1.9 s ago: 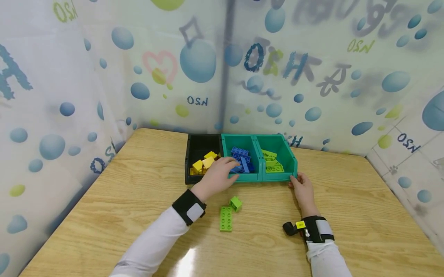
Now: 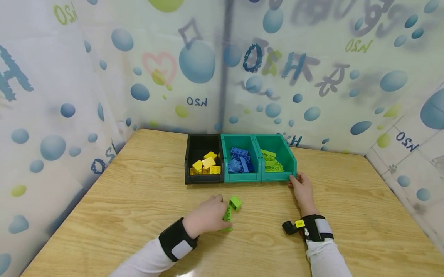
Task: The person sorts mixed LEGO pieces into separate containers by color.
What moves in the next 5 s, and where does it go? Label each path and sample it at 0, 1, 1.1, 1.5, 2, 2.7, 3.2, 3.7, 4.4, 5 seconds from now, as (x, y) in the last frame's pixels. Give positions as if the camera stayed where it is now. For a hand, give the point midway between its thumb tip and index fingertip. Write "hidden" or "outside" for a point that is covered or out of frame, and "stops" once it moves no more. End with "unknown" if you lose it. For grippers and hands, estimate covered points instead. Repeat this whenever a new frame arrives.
flat lime green LEGO plate: (228, 218) (222, 213) (222, 214) (222, 210) (226, 201) (242, 178) (248, 165) (252, 159) (269, 160) (273, 166)
left hand: (225, 220) (213, 218) (213, 218) (213, 211) (217, 201) (234, 180) (242, 168) (245, 160) (260, 160) (264, 162)

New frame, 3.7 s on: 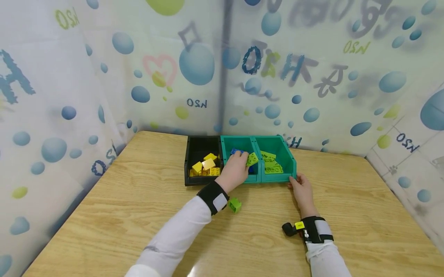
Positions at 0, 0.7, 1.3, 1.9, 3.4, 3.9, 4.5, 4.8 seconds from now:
flat lime green LEGO plate: (252, 160) (268, 162) (272, 167) stops
left hand: (245, 161) (259, 161) (263, 164) (267, 165) (269, 170) (264, 169) (252, 186) (248, 197)

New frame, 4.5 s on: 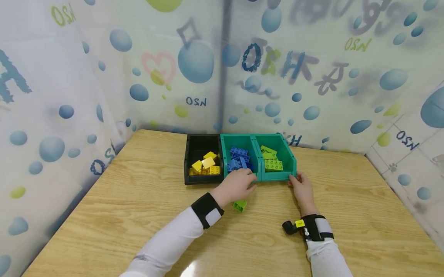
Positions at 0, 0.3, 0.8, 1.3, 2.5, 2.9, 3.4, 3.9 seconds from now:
small lime green LEGO brick: (240, 205) (240, 205) (244, 203) (244, 203) (262, 167) (261, 156) (267, 155) hidden
left hand: (252, 185) (248, 196) (244, 206) (242, 206) (260, 169) (260, 156) (266, 155) unknown

